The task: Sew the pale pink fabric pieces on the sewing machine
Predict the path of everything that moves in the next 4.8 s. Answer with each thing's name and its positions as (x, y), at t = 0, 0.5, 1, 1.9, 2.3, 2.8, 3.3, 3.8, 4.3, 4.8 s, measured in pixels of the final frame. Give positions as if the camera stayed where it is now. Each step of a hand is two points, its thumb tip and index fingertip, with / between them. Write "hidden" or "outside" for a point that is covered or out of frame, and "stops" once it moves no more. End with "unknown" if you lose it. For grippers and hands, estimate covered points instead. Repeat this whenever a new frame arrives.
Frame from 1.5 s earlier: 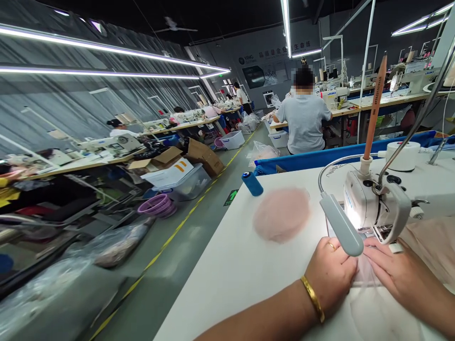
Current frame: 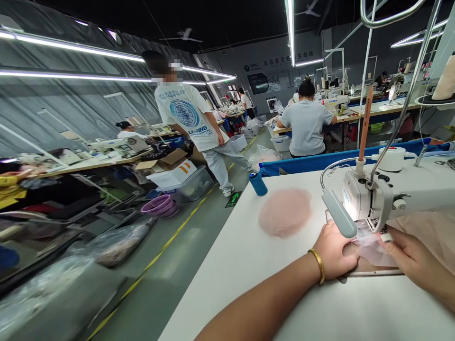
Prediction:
sheer pale pink fabric piece: (370, 248) (368, 245) (363, 258) (358, 258) (356, 257) (354, 256) (356, 247) (358, 250) (356, 250) (355, 248)
left hand: (355, 254)/(355, 248) (356, 250)/(352, 254) (353, 266)/(355, 269) (348, 255)/(348, 258) (347, 248)/(346, 250) (348, 246)/(344, 236) (359, 286)/(352, 274) (352, 267)/(352, 265) (354, 264)/(352, 257) (350, 265)/(352, 268)
right hand: (377, 242)/(367, 238) (375, 241)/(366, 247) (373, 286)/(370, 274) (370, 273)/(362, 261) (369, 266)/(359, 252) (371, 264)/(358, 247) (370, 266)/(352, 256) (376, 267)/(360, 264) (375, 261)/(359, 258) (374, 261)/(358, 256)

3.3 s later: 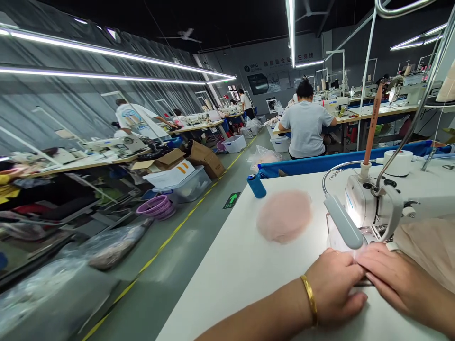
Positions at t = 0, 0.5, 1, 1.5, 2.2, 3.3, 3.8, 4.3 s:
sheer pale pink fabric piece: (359, 254) (361, 257) (359, 256) (357, 255) (345, 240) (278, 295) (284, 227) (284, 222)
left hand: (363, 296)/(355, 283) (355, 275)/(355, 273) (357, 272)/(354, 264) (353, 272)/(355, 276) (354, 257)/(348, 258) (281, 232)/(277, 235) (262, 199)/(260, 207) (259, 206)/(259, 212)
right hand: (374, 274)/(355, 263) (381, 275)/(363, 272) (379, 269)/(362, 266) (378, 269)/(361, 264) (376, 260)/(358, 250) (296, 263)/(312, 263) (292, 190)/(296, 193) (295, 197)/(299, 189)

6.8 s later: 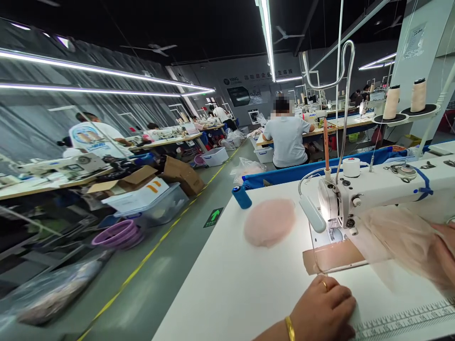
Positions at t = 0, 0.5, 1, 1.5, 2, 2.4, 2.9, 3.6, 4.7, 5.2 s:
sheer pale pink fabric piece: (345, 275) (345, 285) (330, 286) (325, 288) (348, 286) (344, 294) (343, 282) (344, 287) stops
loose pile of pale pink fabric: (407, 239) (394, 233) stops
left hand: (357, 332)/(356, 302) (334, 297)/(341, 289) (309, 303)/(323, 285) (310, 287)/(324, 264) (337, 287)/(330, 287) (352, 287)/(345, 289) (342, 260)/(337, 269) (338, 263)/(330, 263) (338, 259)/(334, 258) (337, 266)/(332, 263)
right hand: (428, 241)/(423, 232) (360, 329)/(346, 322) (338, 282)/(340, 295) (328, 286)/(333, 298) (369, 262)/(369, 276) (339, 271)/(339, 265) (336, 254)/(343, 264) (338, 256)/(344, 267) stops

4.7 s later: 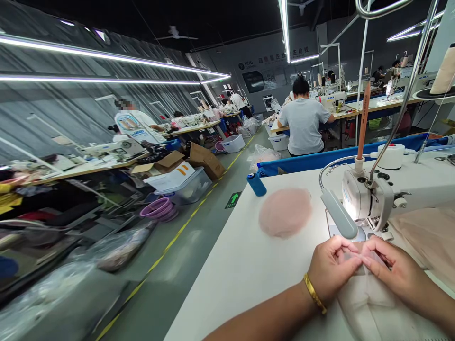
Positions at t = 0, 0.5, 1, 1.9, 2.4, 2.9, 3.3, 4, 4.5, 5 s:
sheer pale pink fabric piece: (368, 292) (368, 292) (368, 294) (370, 300) (370, 303) (372, 302) (372, 304) (372, 310) (381, 329) outside
left hand: (362, 261)/(356, 258) (361, 268)/(355, 264) (359, 269)/(353, 266) (357, 275)/(364, 283) (358, 279)/(364, 284) (360, 276)/(366, 284) (362, 277)/(364, 286) (363, 279)/(372, 283) (370, 292)/(380, 301) outside
right hand: (363, 256)/(365, 266) (364, 257)/(365, 269) (365, 261)/(365, 272) (382, 285)/(365, 282) (382, 286)/(366, 287) (383, 283)/(371, 285) (381, 284)/(368, 285) (377, 285)/(373, 290) (385, 297)/(377, 305) (395, 325)/outside

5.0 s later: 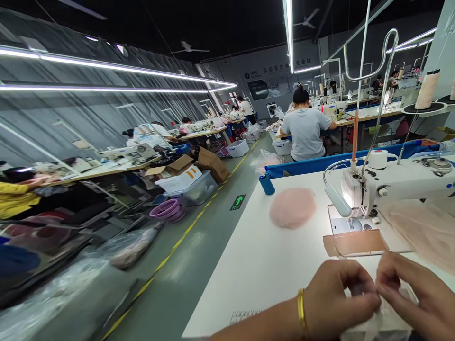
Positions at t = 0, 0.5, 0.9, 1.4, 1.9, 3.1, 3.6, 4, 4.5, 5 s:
sheer pale pink fabric piece: (379, 313) (361, 270) (363, 265) (362, 260) (362, 259) (359, 235) (360, 230) (360, 248) (357, 244) (356, 239)
left hand: (372, 297)/(368, 296) (351, 249)/(348, 244) (353, 247)/(354, 252) (353, 248)/(352, 245) (355, 246)/(351, 241) (347, 241)/(353, 238) (356, 237)/(357, 240) (356, 262)/(355, 263) (353, 251)/(349, 253) (349, 243)/(353, 243)
right hand: (376, 279)/(382, 293) (354, 236)/(358, 245) (361, 237)/(356, 237) (365, 238)/(354, 237) (365, 234)/(354, 228) (367, 232)/(360, 234) (368, 225)/(365, 236) (366, 256)/(375, 265) (363, 249)/(364, 254) (364, 248)/(356, 243)

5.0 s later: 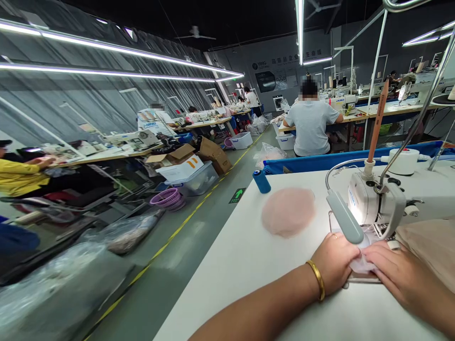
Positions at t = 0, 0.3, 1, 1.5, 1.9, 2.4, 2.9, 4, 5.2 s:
sheer pale pink fabric piece: (363, 258) (364, 246) (362, 258) (362, 257) (359, 258) (360, 252) (358, 264) (364, 262) (362, 259)
left hand: (354, 261)/(359, 261) (353, 250)/(361, 258) (352, 269)/(353, 271) (353, 268)/(356, 271) (352, 257)/(351, 260) (352, 251)/(351, 246) (368, 297)/(348, 276) (358, 268)/(357, 263) (360, 275)/(354, 273)
right hand: (373, 271)/(362, 262) (375, 247)/(365, 249) (372, 278)/(370, 274) (372, 272)/(363, 263) (371, 265)/(362, 254) (371, 258)/(360, 243) (376, 273)/(358, 256) (386, 260)/(370, 258) (377, 272)/(363, 262)

